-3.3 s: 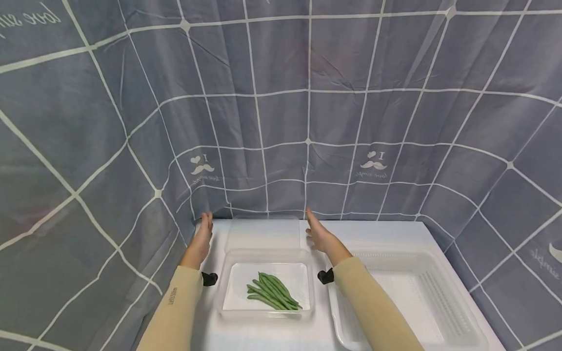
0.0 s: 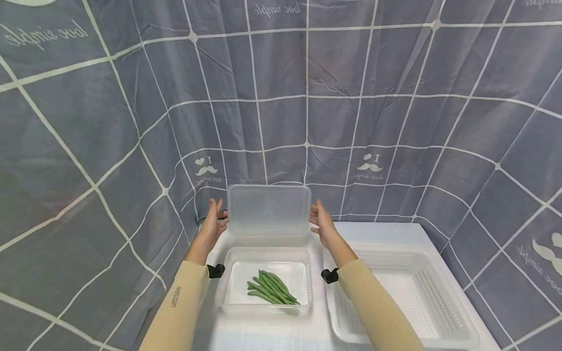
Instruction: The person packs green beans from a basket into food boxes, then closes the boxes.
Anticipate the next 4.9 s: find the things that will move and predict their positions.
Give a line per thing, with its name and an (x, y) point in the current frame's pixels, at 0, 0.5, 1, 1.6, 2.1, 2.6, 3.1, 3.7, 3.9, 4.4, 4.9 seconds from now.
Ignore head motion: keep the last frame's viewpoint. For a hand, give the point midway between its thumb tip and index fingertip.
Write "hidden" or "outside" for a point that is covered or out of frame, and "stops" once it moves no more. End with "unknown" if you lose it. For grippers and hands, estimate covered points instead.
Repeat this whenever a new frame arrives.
translucent plastic food box lid: (269, 210) (267, 210) (268, 217) (266, 224) (267, 223) (264, 225) (263, 238) (267, 262) (266, 268) stops
left hand: (213, 200) (211, 203) (211, 216) (217, 225) (219, 232) (215, 234) (223, 242) (226, 263) (226, 269) (227, 273) unknown
right hand: (312, 204) (313, 203) (317, 206) (310, 216) (311, 215) (305, 228) (304, 240) (305, 265) (303, 272) stops

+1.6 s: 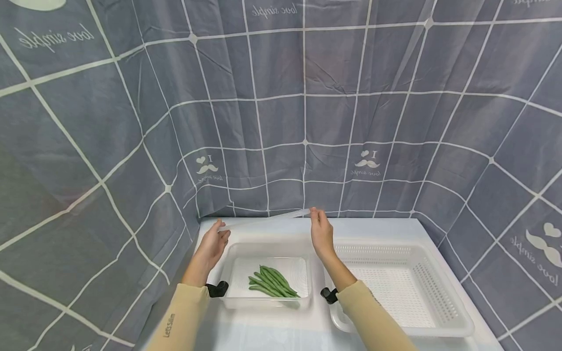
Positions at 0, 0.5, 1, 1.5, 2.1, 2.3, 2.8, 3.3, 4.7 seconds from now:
translucent plastic food box lid: (266, 220) (267, 219) (264, 221) (264, 233) (267, 257) (267, 263) (266, 265) stops
left hand: (219, 222) (220, 229) (217, 231) (224, 238) (227, 259) (227, 265) (229, 269) unknown
right hand: (309, 211) (310, 211) (304, 223) (303, 235) (304, 260) (303, 267) (300, 267) (300, 267) (276, 250)

